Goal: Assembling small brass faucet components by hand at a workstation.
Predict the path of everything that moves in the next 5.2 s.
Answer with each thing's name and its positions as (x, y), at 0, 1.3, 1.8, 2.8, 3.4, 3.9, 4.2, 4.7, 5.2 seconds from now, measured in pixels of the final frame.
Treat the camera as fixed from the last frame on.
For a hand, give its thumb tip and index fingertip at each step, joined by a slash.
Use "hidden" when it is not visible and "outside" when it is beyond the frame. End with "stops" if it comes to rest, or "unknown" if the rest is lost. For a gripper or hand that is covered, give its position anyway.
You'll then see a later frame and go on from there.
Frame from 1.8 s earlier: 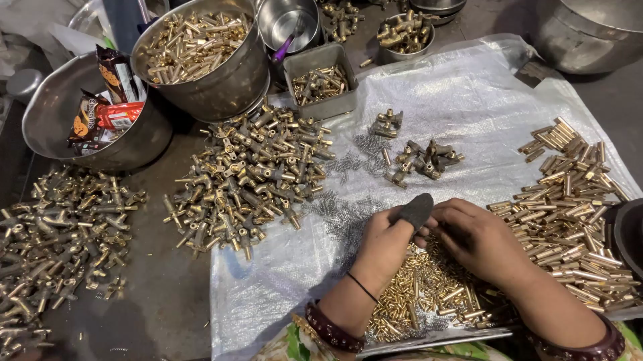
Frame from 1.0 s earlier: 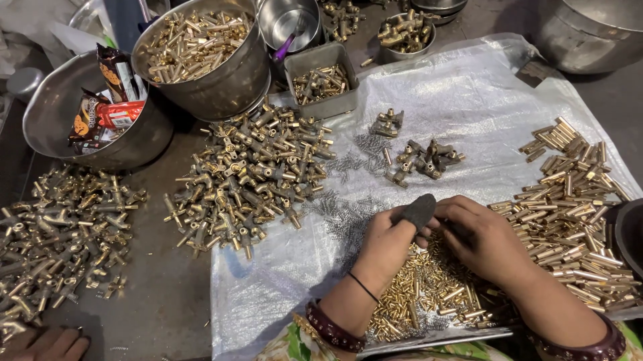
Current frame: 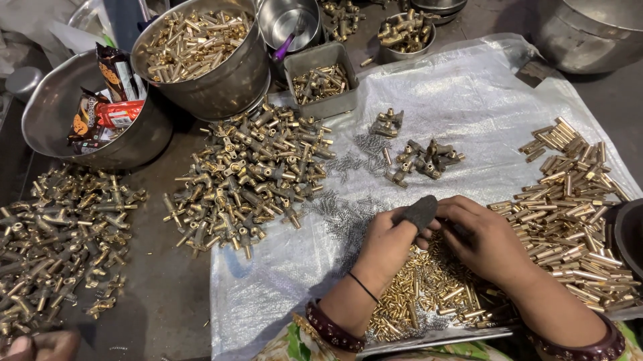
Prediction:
left hand: (423, 212)/(436, 220) (425, 216)/(436, 223) (421, 209)/(431, 221) (419, 215)/(428, 221) (422, 218)/(427, 228) (422, 215)/(431, 223) (422, 214)/(433, 221) (425, 224)/(432, 231) (433, 223)/(435, 222)
right hand: (443, 234)/(435, 214) (445, 230)/(439, 214) (454, 218)/(448, 202) (447, 222)/(445, 208) stops

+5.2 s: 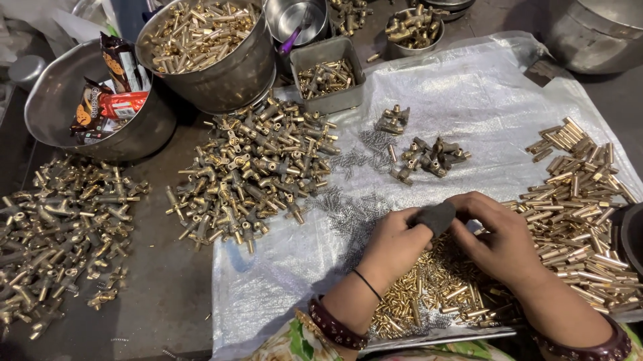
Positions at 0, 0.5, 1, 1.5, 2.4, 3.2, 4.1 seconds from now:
brass faucet body: hidden hidden (419, 223) (422, 232) (423, 234) (418, 237) (427, 241)
left hand: (437, 221)/(438, 221) (428, 218)/(436, 224) (417, 195)/(434, 219) (421, 202)/(434, 223) (418, 208)/(427, 223) (420, 207)/(432, 223) (428, 218)/(436, 228)
right hand: (454, 223)/(453, 208) (453, 221)/(453, 205) (465, 218)/(459, 203) (447, 233)/(447, 221) (449, 231)/(454, 223) (446, 232)/(440, 217) (441, 243)/(443, 230)

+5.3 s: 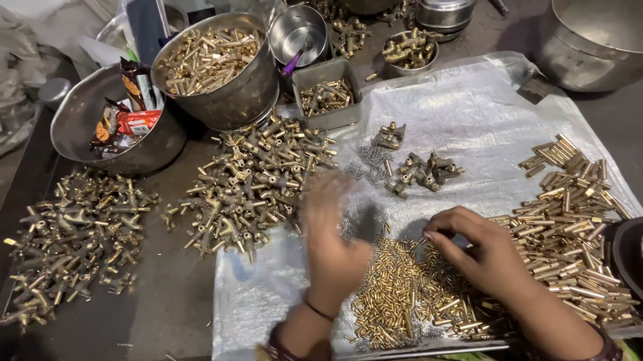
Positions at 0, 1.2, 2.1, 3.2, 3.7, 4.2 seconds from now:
brass faucet body: hidden (400, 218) (418, 239) (426, 244) (435, 261) (433, 261)
left hand: (346, 234)/(357, 186) (410, 230)/(412, 229) (421, 257)/(427, 235) (426, 267)/(442, 241) (433, 277)/(441, 255) (443, 275)/(443, 249)
right hand: (432, 242)/(433, 232) (429, 234)/(431, 211) (463, 274)/(459, 243) (467, 264)/(456, 237) (460, 268)/(455, 247) (454, 268)/(452, 253)

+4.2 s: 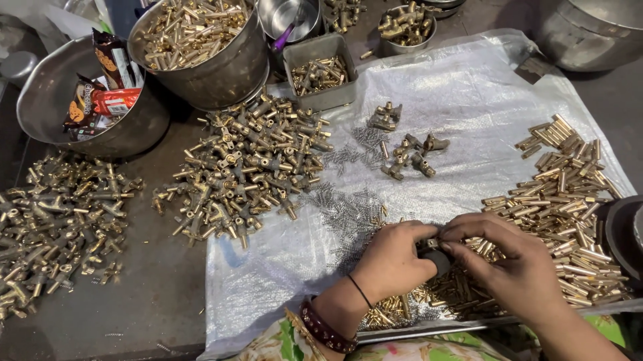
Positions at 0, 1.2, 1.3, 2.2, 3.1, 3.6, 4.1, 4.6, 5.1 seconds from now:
brass faucet body: (430, 245) (424, 232) (427, 235) (425, 235) (407, 238) (411, 239) (403, 237) hidden hidden
brass faucet body: (423, 166) (423, 166) (423, 166) (423, 166) (423, 166) (423, 166) (423, 171) (375, 190) (408, 215)
left hand: (440, 259)/(440, 232) (435, 252)/(434, 225) (437, 256)/(438, 228) (427, 220)/(434, 230) (406, 204)/(417, 227) (412, 204)/(429, 222) (404, 211)/(412, 193) (386, 204)/(391, 187) (412, 232)/(413, 203)
right hand: (452, 251)/(450, 236) (468, 232)/(457, 219) (468, 228)/(459, 219) (472, 227)/(472, 213) (426, 237)/(426, 223) (436, 224)/(435, 214) (436, 175)/(432, 162) (419, 229)/(412, 213) (434, 224)/(423, 206)

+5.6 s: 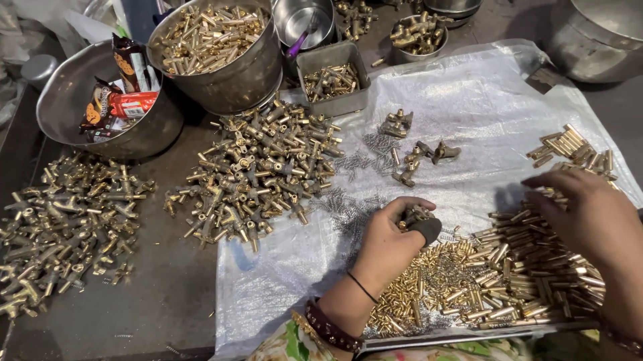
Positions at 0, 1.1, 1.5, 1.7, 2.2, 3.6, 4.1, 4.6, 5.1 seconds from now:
brass faucet body: (418, 215) (440, 234) (433, 264) (422, 251) (417, 242) hidden hidden hidden hidden
brass faucet body: (445, 151) (445, 151) (445, 151) (445, 151) (445, 151) (445, 159) (402, 203) (432, 225) (438, 218)
thin brass tube: hidden (458, 224) (472, 216) (477, 212) hidden hidden hidden hidden hidden
left hand: (434, 228)/(434, 211) (436, 260)/(438, 227) (447, 248)/(453, 246) (431, 232)/(442, 227) (423, 216)/(435, 219) (420, 209)/(431, 206) (419, 210)/(421, 202) (431, 244)/(429, 215) (446, 237)/(441, 217)
right hand: (535, 198)/(533, 178) (469, 224)/(458, 216) (459, 243)/(451, 228) (473, 233)/(461, 213) (460, 241)/(451, 221) (453, 171)/(445, 150) (460, 242)/(451, 222) (463, 226)/(458, 211) (483, 219)/(478, 206)

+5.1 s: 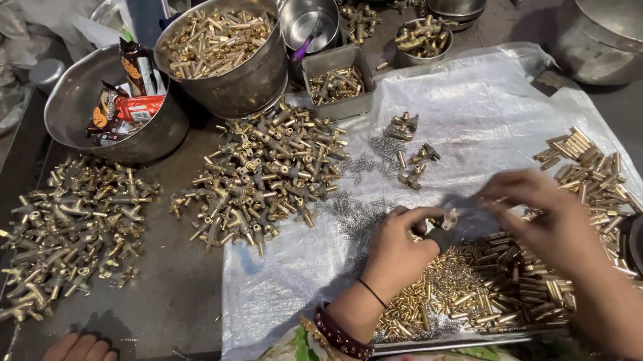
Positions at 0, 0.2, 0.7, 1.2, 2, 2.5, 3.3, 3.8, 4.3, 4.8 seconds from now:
brass faucet body: (442, 220) (423, 207) (426, 224) (442, 243) (412, 226) (397, 215) (412, 226) (423, 239) (232, 156) hidden
thin brass tube: hidden hidden (492, 207) (455, 235) hidden hidden hidden hidden hidden hidden
left hand: (450, 239)/(444, 219) (425, 225)/(429, 205) (441, 236)/(445, 225) (458, 260)/(457, 240) (416, 203)/(429, 218) (384, 186)/(412, 205) (399, 196)/(417, 213) (425, 213)/(436, 222) (199, 150)/(220, 141) (395, 231)/(404, 190)
right hand: (486, 221)/(482, 209) (538, 209)/(542, 197) (496, 219)/(496, 204) (468, 233)/(459, 227) (466, 223)/(460, 206) (429, 241)/(425, 224) (432, 230)/(432, 214) (442, 241)/(442, 227) (450, 225)/(446, 216) (423, 194)/(424, 184)

